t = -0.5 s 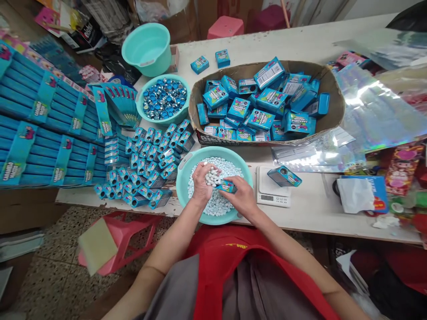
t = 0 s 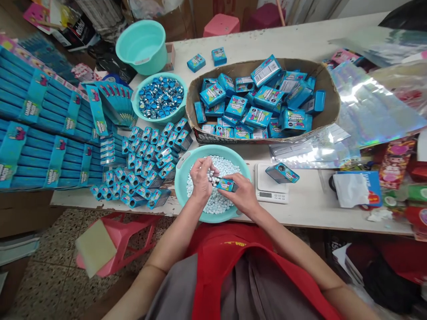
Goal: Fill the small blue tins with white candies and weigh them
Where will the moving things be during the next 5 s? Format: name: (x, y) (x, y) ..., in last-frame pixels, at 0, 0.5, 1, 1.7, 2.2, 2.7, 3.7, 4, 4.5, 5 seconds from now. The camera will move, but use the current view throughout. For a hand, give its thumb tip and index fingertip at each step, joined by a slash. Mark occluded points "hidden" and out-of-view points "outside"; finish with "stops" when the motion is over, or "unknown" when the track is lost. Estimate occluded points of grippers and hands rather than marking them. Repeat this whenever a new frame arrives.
small blue tin: (225, 185) (225, 183) (228, 187) (310, 207) (338, 208) (329, 208) (321, 207) (300, 183) (280, 172) (280, 172)
small blue tin: (283, 173) (283, 173) (283, 173) (283, 173) (283, 173) (283, 173) (283, 173) (276, 156) (248, 184) (243, 184)
left hand: (210, 158)/(210, 166) (211, 155)/(211, 166) (199, 151)/(204, 162) (286, 137)/(280, 153) (294, 137)/(290, 153) (285, 134)/(283, 150) (271, 172)/(275, 164) (282, 164)/(282, 153) (235, 170)/(240, 166) (217, 165)/(222, 167)
right hand: (220, 190)/(222, 180) (220, 189)/(223, 180) (222, 191)/(226, 180) (306, 209)/(313, 202) (334, 207)/(341, 204) (326, 207)/(334, 204) (318, 207)/(326, 203) (298, 184)/(304, 179) (251, 194)/(255, 184) (246, 192)/(250, 182)

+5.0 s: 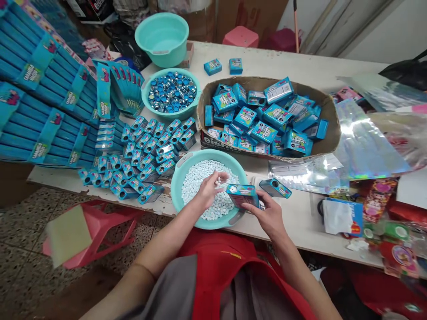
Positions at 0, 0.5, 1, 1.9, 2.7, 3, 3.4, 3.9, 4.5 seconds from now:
small blue tin: (276, 188) (276, 188) (276, 188) (251, 192) (232, 190) (280, 192) stops
small blue tin: (242, 194) (168, 183) (152, 190) (149, 193) stops
small blue tin: (264, 132) (264, 132) (264, 132) (264, 132) (264, 132) (264, 132) (265, 130) (261, 151) (242, 183)
left hand: (220, 171)/(223, 173) (173, 190)/(164, 174) (168, 182)/(160, 176) (211, 170)/(209, 177) (217, 157)/(218, 171) (219, 175)/(217, 172) (263, 143)/(272, 129) (268, 143)/(262, 136) (219, 175)/(218, 173)
right hand: (244, 202)/(249, 193) (244, 201)/(256, 193) (249, 213)/(244, 217) (247, 197)/(255, 188) (228, 196)/(235, 188) (276, 195)/(282, 191) (278, 194)/(295, 188) (276, 187)/(291, 176) (242, 190)/(246, 185)

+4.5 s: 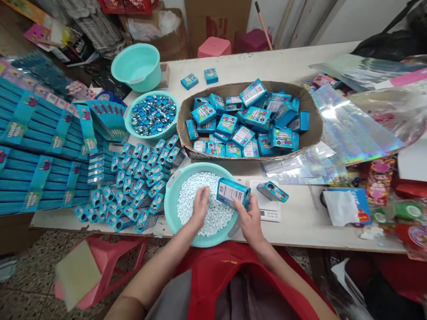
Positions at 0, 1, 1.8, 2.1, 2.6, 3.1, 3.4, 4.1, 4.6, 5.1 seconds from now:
small blue tin: (233, 193) (216, 206) (211, 207) (212, 206) (212, 206) (213, 204) (225, 205) (223, 201) (214, 204) (214, 202)
left hand: (209, 189)/(209, 186) (200, 191)/(199, 191) (196, 179)/(197, 189) (193, 179)/(196, 187) (195, 181)/(201, 185) (200, 182)/(205, 186) (195, 176)/(199, 177) (205, 192)/(203, 195) (195, 182)/(194, 184) (199, 179)/(198, 183)
right hand: (232, 201)/(237, 194) (209, 209)/(214, 200) (203, 209)/(208, 200) (204, 207)/(209, 198) (204, 208)/(208, 198) (206, 206)/(211, 198) (217, 210)/(223, 197) (216, 204)/(223, 195) (206, 208)/(210, 199) (207, 207)/(212, 198)

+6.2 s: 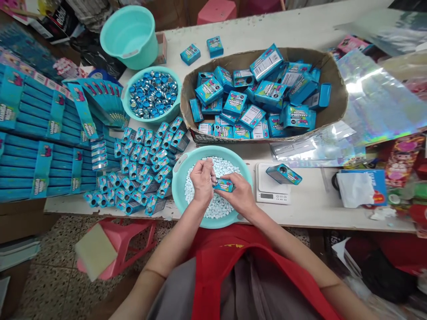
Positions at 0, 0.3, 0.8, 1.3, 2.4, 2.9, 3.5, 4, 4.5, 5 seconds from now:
small blue tin: (284, 174) (284, 174) (284, 174) (284, 174) (284, 174) (284, 174) (292, 162) (176, 150) stops
small blue tin: (223, 186) (229, 186) (304, 215) (317, 196) (317, 196) (317, 196) (314, 196) (280, 176) stops
small blue tin: (299, 116) (299, 116) (299, 116) (299, 116) (299, 116) (299, 116) (299, 116) (299, 116) (296, 113) (300, 100)
teal basin of white candies: (212, 187) (212, 187) (212, 187) (212, 187) (207, 184) (218, 187) (222, 189) stops
left hand: (211, 157)/(211, 168) (202, 157)/(203, 165) (217, 182)/(215, 185) (255, 167)/(250, 168) (185, 179)/(180, 174) (182, 184)/(175, 176) (277, 165)/(280, 158) (177, 156)/(168, 150) (189, 163)/(186, 159) (231, 182)/(222, 180)
right hand: (216, 188)/(220, 180) (221, 192)/(227, 181) (297, 215)/(305, 209) (313, 194)/(323, 195) (270, 210)/(267, 207) (253, 203)/(253, 207) (313, 194)/(322, 193) (280, 178)/(284, 172) (282, 123)/(293, 108) (297, 105)/(307, 96)

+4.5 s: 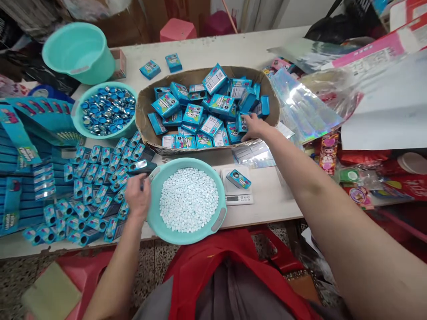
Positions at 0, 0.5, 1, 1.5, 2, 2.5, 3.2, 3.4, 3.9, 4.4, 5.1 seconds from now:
small blue tin: (247, 123) (247, 111) (214, 194) (193, 206) (194, 203) (192, 202) (194, 204) (202, 205) (201, 198) (192, 203) (192, 206)
left hand: (151, 179)/(149, 175) (198, 192)/(191, 191) unknown
right hand: (237, 132)/(244, 118) (245, 116)/(252, 108) (214, 195)/(220, 185) (188, 210)/(190, 200) (188, 206)/(191, 196) (187, 205)/(189, 195) (190, 208)/(192, 198) (196, 211)/(200, 200) (196, 202)/(199, 193) (187, 208)/(187, 199) (188, 206)/(188, 197)

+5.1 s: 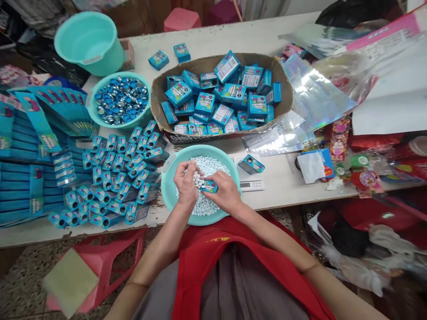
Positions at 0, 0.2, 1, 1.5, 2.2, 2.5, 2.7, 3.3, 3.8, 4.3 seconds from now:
small blue tin: (252, 164) (252, 164) (252, 164) (252, 164) (187, 146) (147, 164) (156, 161) stops
small blue tin: (208, 187) (210, 184) (209, 183) (212, 182) (216, 180) (213, 179) (228, 175) (252, 160) stops
left hand: (195, 159)/(193, 165) (196, 157)/(196, 165) (192, 157)/(198, 167) (198, 164)/(197, 162) (193, 153)/(183, 138) (149, 166)/(139, 159) (158, 164)/(151, 157) (177, 164)/(177, 161) (192, 168)/(192, 168) (202, 189)/(204, 189)
right hand: (204, 187)/(204, 178) (206, 187)/(206, 178) (206, 185)/(206, 177) (210, 185)/(211, 176) (213, 183)/(215, 175) (208, 182)/(210, 174) (224, 176)/(228, 167) (271, 164)/(275, 157) (281, 169)/(279, 166) (252, 166)/(260, 157)

